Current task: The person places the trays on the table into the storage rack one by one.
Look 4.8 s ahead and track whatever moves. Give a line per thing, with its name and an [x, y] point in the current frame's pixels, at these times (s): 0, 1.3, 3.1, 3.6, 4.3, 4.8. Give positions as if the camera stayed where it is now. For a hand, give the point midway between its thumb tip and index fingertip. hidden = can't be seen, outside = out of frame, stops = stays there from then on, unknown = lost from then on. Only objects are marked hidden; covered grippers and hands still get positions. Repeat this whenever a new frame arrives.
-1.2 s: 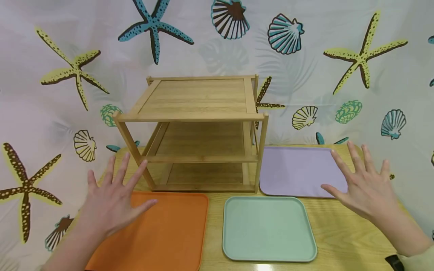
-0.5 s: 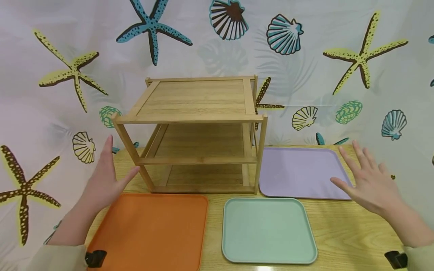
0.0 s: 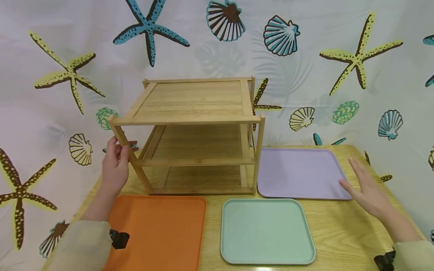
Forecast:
lavender plastic tray: [302, 173] [303, 173] [338, 134] [341, 110] [275, 102] [240, 105]
right hand: [322, 165] [326, 174] [374, 151] [382, 132] [322, 113] [285, 108]

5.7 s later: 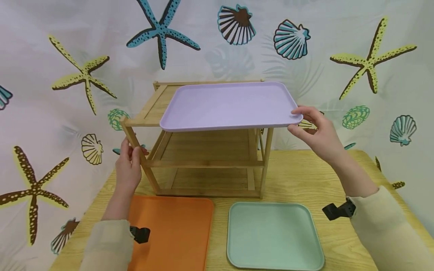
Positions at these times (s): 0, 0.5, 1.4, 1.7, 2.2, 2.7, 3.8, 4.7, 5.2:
lavender plastic tray: [231, 105] [217, 103] [214, 104] [209, 103] [205, 98] stops
right hand: [272, 121] [257, 121] [254, 123] [248, 122] [240, 120] [250, 117] [313, 207] [290, 222] [293, 213]

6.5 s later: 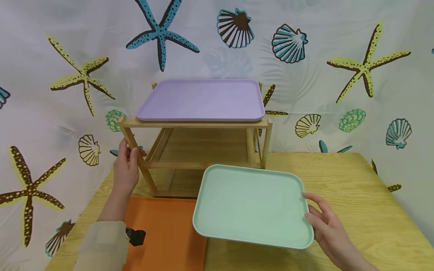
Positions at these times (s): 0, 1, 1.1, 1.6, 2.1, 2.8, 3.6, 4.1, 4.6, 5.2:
mint green plastic tray: [253, 205] [213, 171] [213, 169] [211, 162] [210, 152] [205, 146] stops
left hand: [133, 140] [133, 141] [133, 140] [133, 140] [132, 140] [132, 140] [133, 140] [133, 140] [133, 140] [123, 182]
right hand: [283, 196] [240, 170] [239, 167] [232, 171] [230, 165] [226, 156] [241, 159] [253, 144] [248, 140] [247, 141]

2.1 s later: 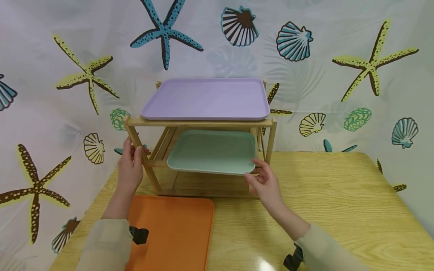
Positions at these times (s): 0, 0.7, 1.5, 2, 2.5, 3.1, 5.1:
mint green plastic tray: [214, 151] [209, 145] stops
left hand: [137, 139] [137, 139] [137, 139] [137, 139] [137, 139] [127, 180] [108, 222]
right hand: [234, 164] [229, 155] [245, 158] [256, 143] [251, 139] stops

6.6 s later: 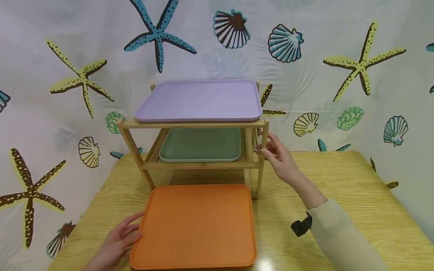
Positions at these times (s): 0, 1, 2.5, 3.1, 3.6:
orange plastic tray: [197, 224] [205, 196] [209, 183] [208, 178] hidden
left hand: [141, 212] [156, 197] [163, 196] [165, 187] unknown

